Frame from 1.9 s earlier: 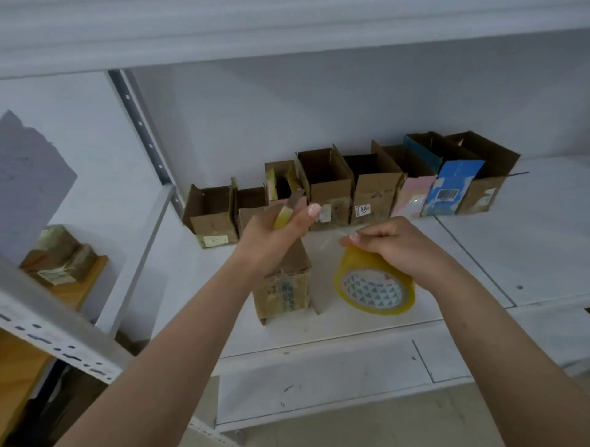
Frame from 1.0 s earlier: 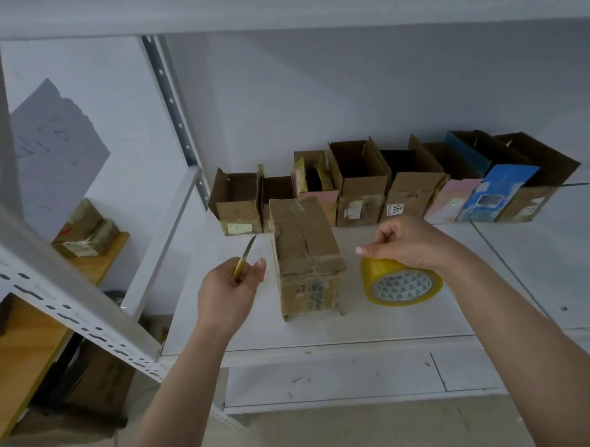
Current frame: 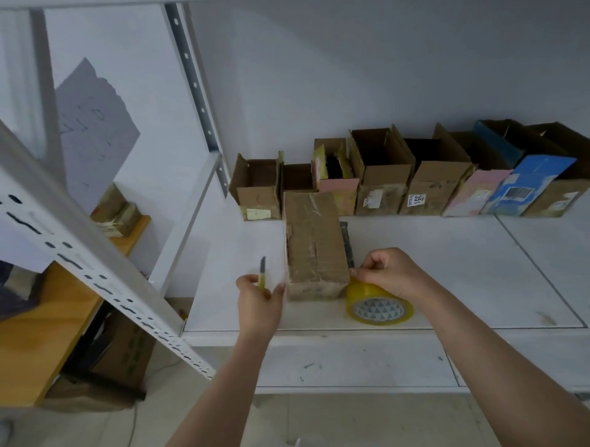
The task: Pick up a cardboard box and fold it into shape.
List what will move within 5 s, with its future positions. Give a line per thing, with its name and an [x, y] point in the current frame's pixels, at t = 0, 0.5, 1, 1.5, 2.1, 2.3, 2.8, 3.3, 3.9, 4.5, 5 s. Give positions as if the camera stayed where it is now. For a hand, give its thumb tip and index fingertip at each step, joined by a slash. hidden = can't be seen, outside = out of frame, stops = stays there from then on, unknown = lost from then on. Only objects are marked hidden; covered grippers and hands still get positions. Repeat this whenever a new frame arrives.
small brown cardboard box: [315, 246] [315, 246] [315, 246] [315, 246] [330, 239] [332, 234] [320, 261] [303, 249] [344, 276] [331, 269] [331, 269]
yellow tape roll: [379, 302] [374, 301] [408, 298] [427, 313] [422, 309] [420, 304] [431, 291] [428, 289] [421, 277] [431, 278] [416, 279]
yellow utility knife: [262, 277] [338, 243] [349, 252] [360, 262] [339, 245] [335, 210] [323, 220] [347, 222] [342, 287] [321, 229] [334, 217]
left hand: [277, 276]/[261, 278] [343, 237]/[334, 270] [359, 256]/[339, 284] [361, 262]/[340, 282] [361, 251]/[334, 264] [360, 221]/[324, 213] [338, 244]/[334, 219] [359, 229]/[329, 223] [333, 297]/[358, 263] [335, 221]/[334, 238] [363, 219]/[346, 243]
right hand: [344, 270]/[360, 277] [362, 273]/[353, 273] [372, 272]/[368, 272] [396, 267]/[390, 275] [400, 265]/[393, 272] [400, 258]/[392, 265] [421, 244]/[412, 249] [419, 243]/[412, 248] [416, 231]/[407, 234] [410, 223]/[401, 225] [415, 232]/[389, 227]

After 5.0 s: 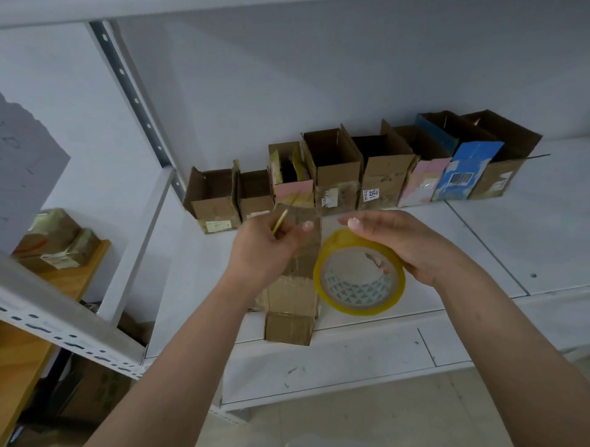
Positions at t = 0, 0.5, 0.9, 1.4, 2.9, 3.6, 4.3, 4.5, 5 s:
small brown cardboard box: [293, 279] [293, 279] [293, 279] [293, 279] [293, 279] [293, 279] [293, 279] [293, 279] [286, 266]
yellow tape roll: [359, 274] [381, 295] [357, 311] [357, 310] [384, 337] [406, 322] [379, 263] [393, 272] [391, 276]
yellow utility knife: [279, 222] [222, 245] [246, 277] [228, 242] [328, 268] [321, 244] [278, 245] [205, 277] [193, 315]
left hand: [308, 220]/[294, 246] [243, 239]/[237, 261] [255, 272]/[251, 299] [237, 240]/[240, 258] [326, 261]/[308, 279] [344, 254]/[317, 263] [302, 247]/[304, 260] [217, 275]/[212, 291] [283, 266]/[286, 259]
right hand: [350, 228]/[332, 226] [336, 257]/[353, 266] [317, 277]/[334, 283] [317, 275]/[334, 284] [355, 285]/[351, 297] [389, 272]/[377, 277] [378, 246]/[378, 232] [379, 282]/[378, 269] [300, 265]/[302, 261]

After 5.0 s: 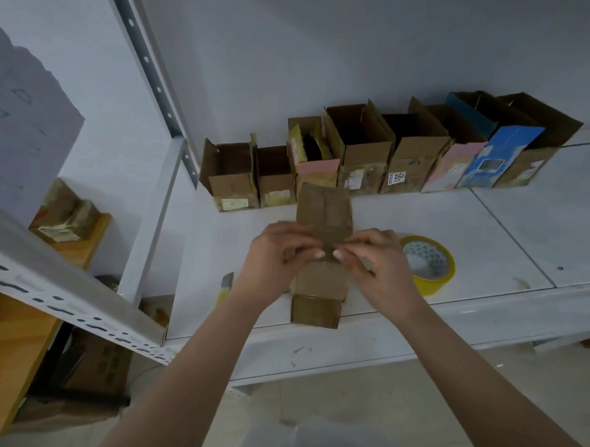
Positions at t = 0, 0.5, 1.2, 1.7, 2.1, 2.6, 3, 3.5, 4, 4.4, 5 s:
small brown cardboard box: [322, 251] [317, 255] [312, 257] [313, 255] [313, 257] [317, 255] [317, 255] [316, 255] [318, 254] [314, 256] [341, 239]
left hand: [319, 251]/[322, 243] [306, 274]/[309, 256] [298, 288]/[290, 285] [300, 274]/[288, 279] [312, 278]/[285, 251] [323, 272]/[322, 245] [325, 272]/[324, 245] [323, 272]/[324, 245] [340, 256]/[325, 239] [351, 229]/[287, 196] [312, 247]/[371, 213]
right hand: [336, 251]/[336, 246] [331, 271]/[333, 257] [331, 275]/[332, 261] [330, 274]/[331, 259] [339, 275]/[332, 253] [350, 274]/[362, 296] [354, 277]/[357, 280] [344, 259]/[363, 280] [348, 273]/[360, 276] [367, 256]/[366, 259] [389, 208]/[365, 232]

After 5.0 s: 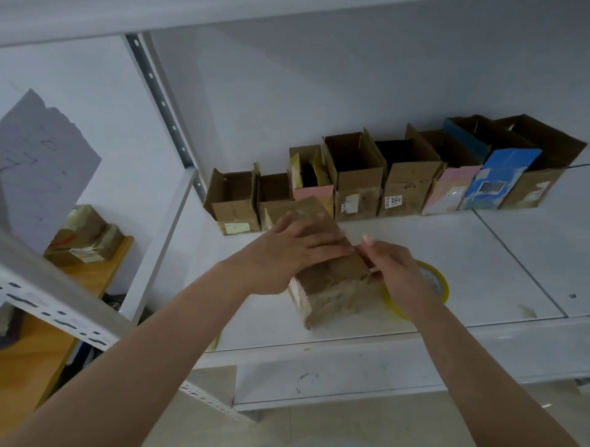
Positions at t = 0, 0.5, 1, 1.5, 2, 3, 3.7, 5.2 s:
small brown cardboard box: [323, 263] [294, 271] [291, 270] [289, 271] [290, 271] [290, 270] [291, 271] [414, 185]
left hand: [297, 269]/[350, 237] [258, 270]/[281, 255] [291, 308]/[293, 273] [282, 304]/[283, 282] [282, 303]/[284, 286] [296, 292]/[298, 281] [294, 273]/[292, 253] [375, 223]/[358, 158]
right hand: [363, 233]/[346, 256] [306, 293]/[326, 284] [301, 300]/[309, 265] [301, 298]/[311, 261] [319, 298]/[314, 267] [311, 289]/[304, 270] [343, 274]/[340, 244] [445, 242]/[448, 236]

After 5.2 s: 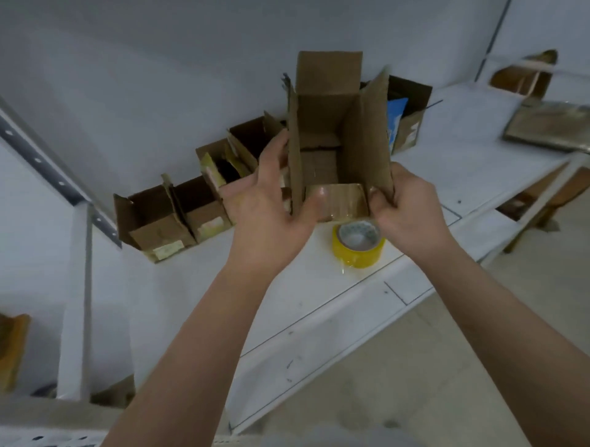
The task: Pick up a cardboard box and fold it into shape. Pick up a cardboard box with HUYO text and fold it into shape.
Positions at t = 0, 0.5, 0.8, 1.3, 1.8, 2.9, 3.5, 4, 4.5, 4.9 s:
small brown cardboard box: [337, 143] [504, 137] [564, 136] [509, 114] [485, 110] [430, 95] stops
HUYO cardboard box: [550, 125] [550, 125] [550, 125] [550, 125] [550, 125] [550, 125] [545, 129] [503, 153] [492, 159] [493, 158]
left hand: [319, 186]/[283, 131] [503, 197]/[501, 158] [554, 176]/[562, 163] [531, 138]/[516, 127] [510, 117]/[495, 118] [444, 105]/[447, 84] [498, 133]/[497, 121] [487, 135]/[476, 126] [486, 146]/[446, 141] [481, 133]/[448, 135]
right hand: [375, 186]/[374, 181] [570, 156]/[561, 154] outside [555, 108]/[549, 106] [516, 102]/[516, 105] [492, 112]/[490, 114] [535, 151]/[543, 141] [524, 131]/[520, 135] [539, 138]/[564, 132] [554, 124]/[571, 125]

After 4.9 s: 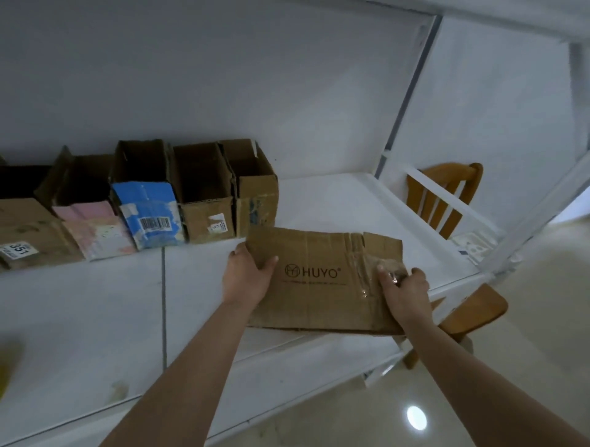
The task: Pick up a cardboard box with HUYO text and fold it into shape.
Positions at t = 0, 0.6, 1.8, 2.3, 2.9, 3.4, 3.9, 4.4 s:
yellow tape roll: [4, 373] [4, 373] [4, 373] [4, 373] [4, 373] [4, 373] [7, 381] [75, 350]
HUYO cardboard box: [324, 281] [72, 326] outside outside outside outside outside outside
left hand: [275, 254]/[246, 242] outside outside outside outside outside outside outside
right hand: [378, 265]/[411, 270] [197, 280]/[220, 294] outside outside outside outside outside outside

